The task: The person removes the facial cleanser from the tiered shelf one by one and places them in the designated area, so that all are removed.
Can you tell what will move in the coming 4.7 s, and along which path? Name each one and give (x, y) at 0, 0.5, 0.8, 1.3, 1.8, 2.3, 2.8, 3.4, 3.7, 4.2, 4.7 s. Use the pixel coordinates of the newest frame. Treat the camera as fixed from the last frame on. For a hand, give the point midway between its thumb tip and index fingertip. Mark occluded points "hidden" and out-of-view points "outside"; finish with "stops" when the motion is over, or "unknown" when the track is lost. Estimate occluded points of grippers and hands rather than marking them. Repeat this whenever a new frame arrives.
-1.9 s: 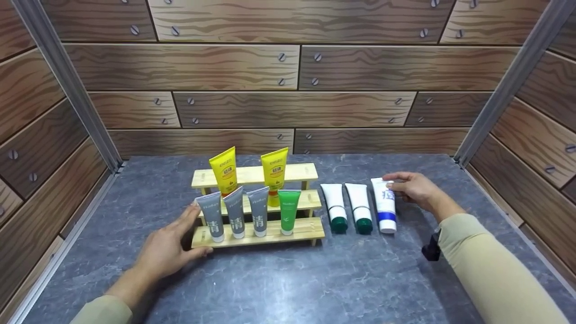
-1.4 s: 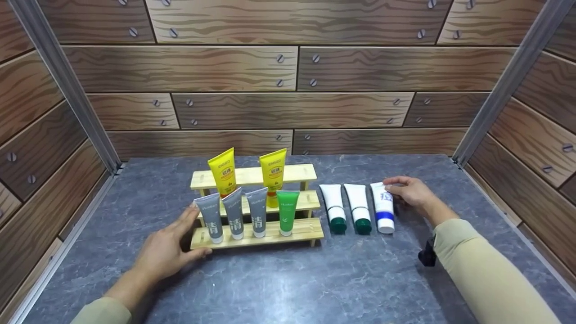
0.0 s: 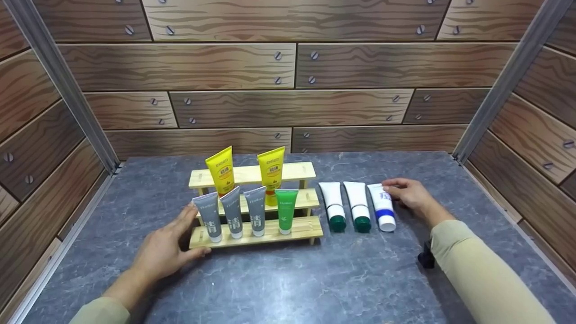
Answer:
yellow tube with orange stripe: (272, 175) (272, 175) (272, 175) (272, 175) (272, 175) (272, 175) (272, 175) (272, 175) (271, 175) (272, 172) (283, 165)
right hand: (388, 190) (388, 189) (389, 189) (397, 183) (383, 166) (342, 161) (304, 162) (281, 171) (281, 172) (281, 166) (293, 156)

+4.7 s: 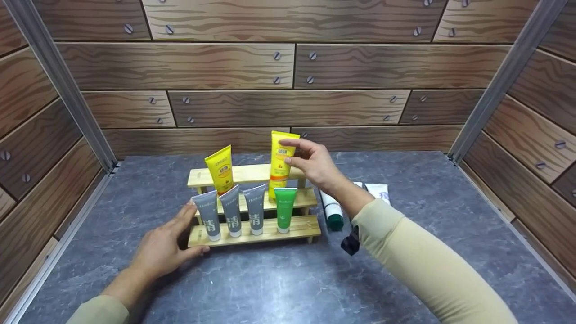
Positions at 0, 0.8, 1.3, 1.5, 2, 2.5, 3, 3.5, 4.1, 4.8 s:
yellow tube with orange stripe: (282, 165) (346, 142) (381, 150) (390, 155) (406, 168) (411, 180) (411, 194) (409, 202) (408, 206) (405, 205)
right hand: (292, 155) (356, 132) (389, 137) (397, 142) (410, 155) (414, 168) (414, 180) (415, 185) (413, 189) (410, 188)

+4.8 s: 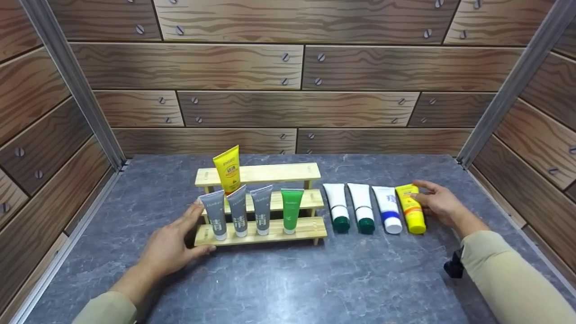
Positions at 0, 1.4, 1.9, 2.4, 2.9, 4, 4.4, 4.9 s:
right hand: (417, 192) (419, 194) (426, 190) (420, 170) (377, 157) (262, 147) (243, 149) (238, 161)

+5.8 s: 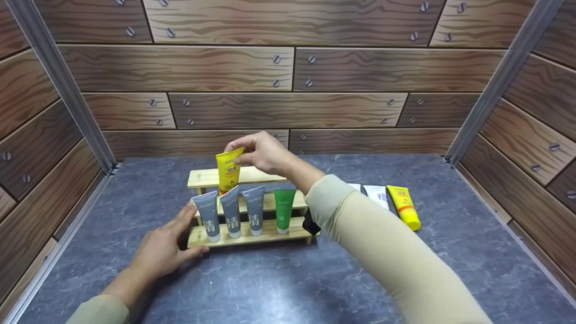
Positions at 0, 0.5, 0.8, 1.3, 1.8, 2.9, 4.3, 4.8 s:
yellow tube with orange stripe: (229, 174) (256, 170) (276, 169) (308, 163) (347, 162) (417, 180) (432, 202) (427, 203)
right hand: (241, 163) (268, 156) (287, 151) (320, 141) (361, 139) (421, 158) (436, 180) (431, 184)

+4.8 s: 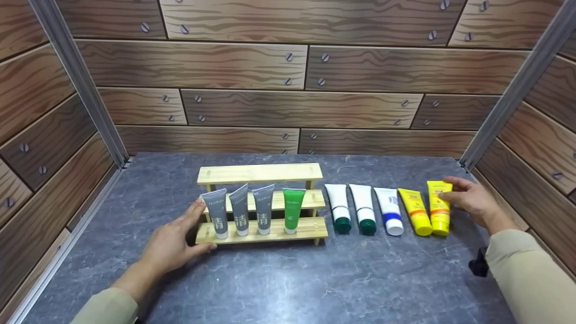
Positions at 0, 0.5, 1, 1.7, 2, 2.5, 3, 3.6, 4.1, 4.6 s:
right hand: (444, 189) (439, 194) (440, 198) (444, 198) (449, 197) (445, 182) (405, 168) (356, 180) (325, 196) (308, 205)

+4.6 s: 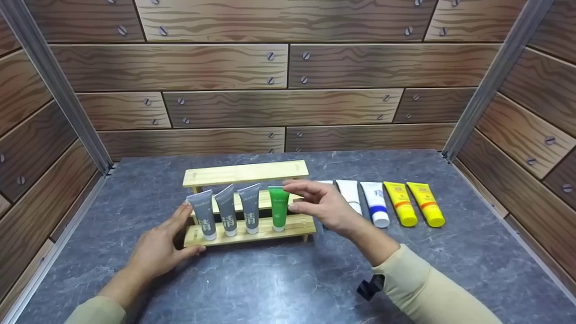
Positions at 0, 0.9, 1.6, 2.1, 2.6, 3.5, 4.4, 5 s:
green tube with white cap: (279, 208) (278, 208) (289, 222) (315, 226) (333, 232) (340, 252) (339, 260) (338, 263)
right hand: (295, 201) (284, 204) (293, 207) (320, 213) (337, 219) (341, 236) (340, 245) (339, 246)

